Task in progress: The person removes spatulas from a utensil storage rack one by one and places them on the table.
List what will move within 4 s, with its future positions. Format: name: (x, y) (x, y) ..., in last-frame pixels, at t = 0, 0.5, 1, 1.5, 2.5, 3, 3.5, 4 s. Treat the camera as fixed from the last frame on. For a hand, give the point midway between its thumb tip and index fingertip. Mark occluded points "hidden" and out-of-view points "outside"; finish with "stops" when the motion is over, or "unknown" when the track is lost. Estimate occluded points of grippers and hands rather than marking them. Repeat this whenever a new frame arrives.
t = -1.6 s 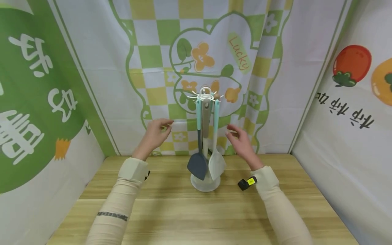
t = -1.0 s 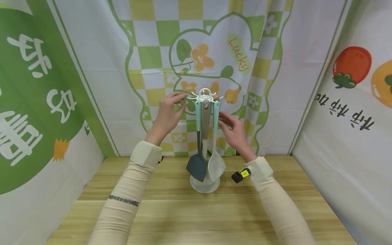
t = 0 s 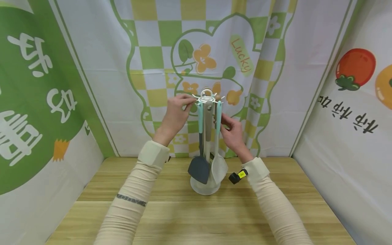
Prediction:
white spatula with wooden handle: hidden hidden hidden (221, 137) (224, 138) (225, 140) (229, 140) (234, 143)
right hand: (211, 118) (212, 118) (212, 117) (214, 115) (219, 113) (221, 115) (225, 119) (227, 121)

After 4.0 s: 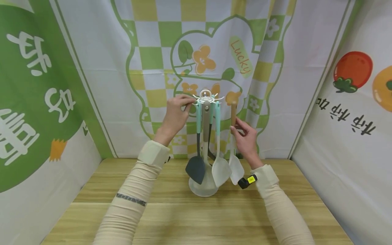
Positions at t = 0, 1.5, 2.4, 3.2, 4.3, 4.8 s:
white spatula with wooden handle: (233, 144) (240, 156) (240, 165) (238, 171) (240, 179) (239, 181)
right hand: (227, 122) (233, 130) (232, 137) (232, 141) (232, 147) (231, 150)

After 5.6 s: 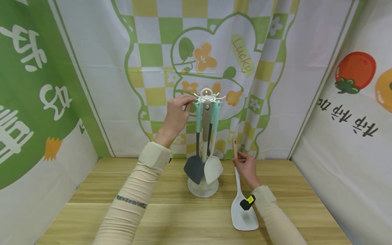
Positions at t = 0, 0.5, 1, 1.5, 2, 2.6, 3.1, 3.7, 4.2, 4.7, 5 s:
white spatula with wooden handle: (238, 185) (239, 189) (239, 191) stops
right hand: (229, 154) (228, 157) (228, 161) (228, 163) (228, 166) (227, 169) (227, 170) (227, 171) (227, 170) (227, 171) (228, 167)

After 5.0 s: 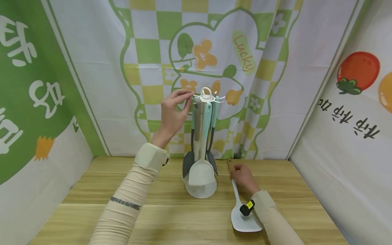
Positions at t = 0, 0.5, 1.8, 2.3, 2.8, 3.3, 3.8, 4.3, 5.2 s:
dark spatula with teal handle: (211, 139) (211, 139) (212, 139) (212, 139) (211, 139) (214, 142) (219, 143) (221, 143) (223, 145)
right hand: (227, 167) (219, 155) (211, 129) (207, 125) (208, 122) (211, 119) (215, 119) (218, 121) (220, 123)

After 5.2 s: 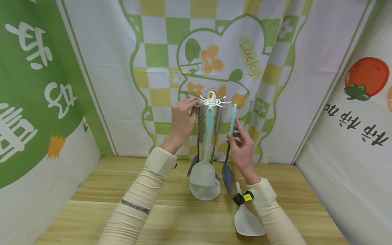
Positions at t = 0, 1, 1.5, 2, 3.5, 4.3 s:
dark spatula with teal handle: (228, 148) (235, 153) (237, 155) (240, 158) (259, 170) (267, 179)
right hand: (226, 126) (231, 129) (232, 130) (234, 130) (252, 141) (259, 151)

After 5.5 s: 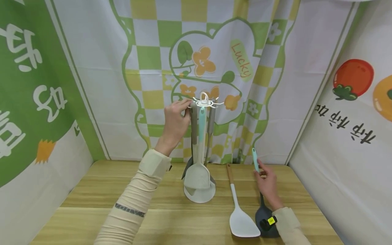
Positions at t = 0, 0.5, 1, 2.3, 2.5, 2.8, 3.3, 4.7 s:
dark spatula with teal handle: (261, 193) (260, 195) (260, 196) (259, 197) stops
right hand: (250, 164) (249, 167) (248, 168) (244, 174) (244, 175) (243, 177) (242, 177) (231, 168)

